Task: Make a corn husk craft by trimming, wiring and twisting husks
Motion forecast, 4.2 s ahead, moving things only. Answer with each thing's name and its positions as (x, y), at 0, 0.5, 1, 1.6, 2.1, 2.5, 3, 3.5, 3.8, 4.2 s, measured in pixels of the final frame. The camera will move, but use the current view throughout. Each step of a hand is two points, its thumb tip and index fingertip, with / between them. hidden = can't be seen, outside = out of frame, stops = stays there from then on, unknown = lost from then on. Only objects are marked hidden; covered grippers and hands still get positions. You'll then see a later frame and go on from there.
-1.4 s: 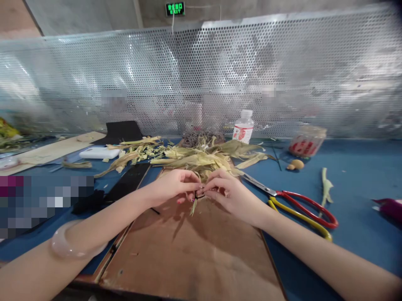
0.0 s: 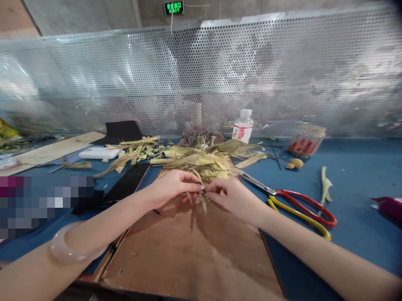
left hand: (206, 189)/(205, 191) (205, 189)/(206, 188) (203, 188)/(203, 189) (205, 186)/(205, 187) (206, 184)/(206, 185) (204, 183)/(203, 183) (202, 181)/(201, 182) stops
right hand: (208, 195)/(205, 198) (207, 191)/(205, 196) (207, 194)/(205, 195) (208, 191)/(208, 198) (206, 188)/(201, 192) (207, 183)/(206, 188) (210, 185)/(208, 188) (209, 187)/(205, 190) (211, 188)/(208, 193) (209, 196)/(210, 193)

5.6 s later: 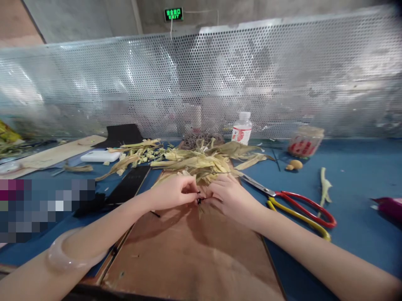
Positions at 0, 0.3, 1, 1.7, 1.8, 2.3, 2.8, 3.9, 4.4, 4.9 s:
corn husk strip bundle: (200, 201) (201, 201) (203, 192) (204, 185) (203, 188) (206, 192) (203, 192) (203, 198) stops
black twist-tie wire: (200, 199) (201, 198) (203, 188) (205, 186) (205, 188) (210, 190) (201, 193) (203, 198) (204, 199) (201, 210)
left hand: (199, 196)/(195, 196) (199, 194)/(196, 194) (196, 183)/(197, 184) (194, 176)/(196, 178) (194, 176)/(195, 179) (196, 188)/(197, 188) (197, 174)/(197, 188) (200, 199)/(196, 209) (198, 199)/(196, 207) (199, 202)/(195, 204)
right hand: (208, 199)/(211, 201) (209, 199)/(206, 200) (213, 191)/(213, 196) (220, 187)/(220, 199) (216, 191)/(214, 198) (212, 182)/(212, 194) (208, 191)/(211, 201) (215, 199)/(202, 202) (216, 198)/(213, 202) (214, 202)/(212, 206)

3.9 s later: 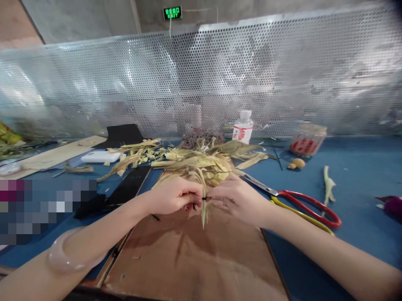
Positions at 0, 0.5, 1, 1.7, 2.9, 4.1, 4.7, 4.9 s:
corn husk strip bundle: (204, 198) (206, 199) (204, 200) (205, 206) (208, 210) (207, 209) (206, 213) (206, 212)
black twist-tie wire: (204, 198) (206, 199) (202, 211) (204, 215) (207, 217) stops
left hand: (202, 199)/(197, 209) (199, 199)/(197, 207) (200, 202)/(197, 204) (207, 199)/(212, 200) (208, 206)/(208, 209) stops
right hand: (216, 199)/(203, 202) (218, 198)/(214, 202) (215, 202)/(213, 206) (213, 202)/(213, 206) (210, 202)/(212, 207) (211, 200)/(211, 206) (205, 201)/(210, 207) (204, 207)/(212, 206)

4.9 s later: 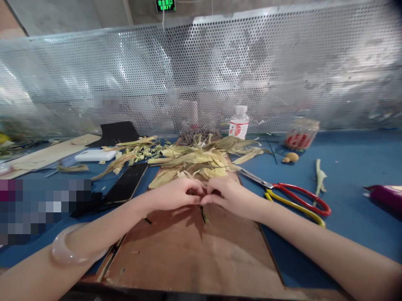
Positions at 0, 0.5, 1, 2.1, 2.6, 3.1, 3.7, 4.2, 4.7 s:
corn husk strip bundle: (203, 207) (203, 205) (201, 203) (197, 205) stops
red and yellow scissors: (286, 196) (286, 196) (286, 196) (336, 194) (268, 218) (246, 207) (234, 204) stops
black twist-tie wire: (203, 213) (203, 213) (199, 211) (206, 190) stops
left hand: (206, 202)/(206, 203) (206, 202)/(206, 203) (205, 201)/(206, 200) (199, 198)/(201, 201) (199, 197)/(202, 199) (200, 198)/(200, 201) stops
right hand: (202, 201)/(209, 200) (204, 194)/(208, 200) (198, 188)/(206, 198) (321, 201)/(327, 190) (269, 238)/(264, 219) (250, 215)/(243, 207) (239, 212)/(235, 206) (238, 213)/(237, 207) (238, 215)/(234, 205)

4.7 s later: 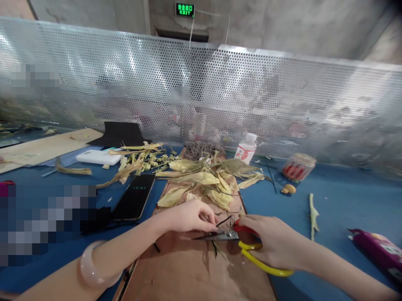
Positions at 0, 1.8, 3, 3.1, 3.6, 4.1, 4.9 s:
right hand: (250, 249)/(245, 238) (246, 250)/(239, 235) (244, 251)/(235, 232) stops

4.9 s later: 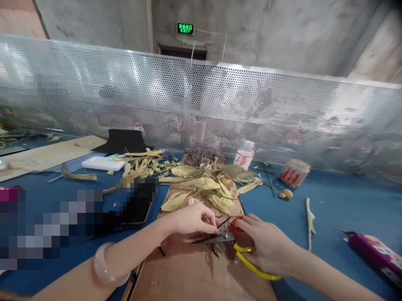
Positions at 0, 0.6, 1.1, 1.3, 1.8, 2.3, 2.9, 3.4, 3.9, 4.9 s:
corn husk strip bundle: (214, 236) (211, 233) (215, 239) (220, 248) (217, 241) (218, 232) (226, 203) (232, 203) stops
red and yellow scissors: (244, 244) (255, 250) (302, 271) (295, 253) (292, 251) (300, 244) stops
black twist-tie wire: (224, 222) (222, 215) (229, 226) (229, 226) (229, 226) (231, 226) (235, 225) stops
left hand: (219, 233)/(215, 235) (221, 226)/(218, 228) (224, 224)/(211, 231) (227, 255)/(213, 246) (222, 248)/(212, 239) (221, 252)/(212, 241) (225, 218)/(222, 222) (225, 216)/(224, 219) (223, 214)/(218, 216) (224, 212)/(223, 217)
right hand: (243, 251)/(236, 234) (257, 257)/(249, 238) (295, 278)/(291, 251) (286, 254)/(294, 243) (280, 233)/(278, 232) (217, 222)/(224, 230) (225, 197)/(228, 207) (230, 197)/(225, 211) (230, 197)/(225, 210) (228, 199)/(231, 213)

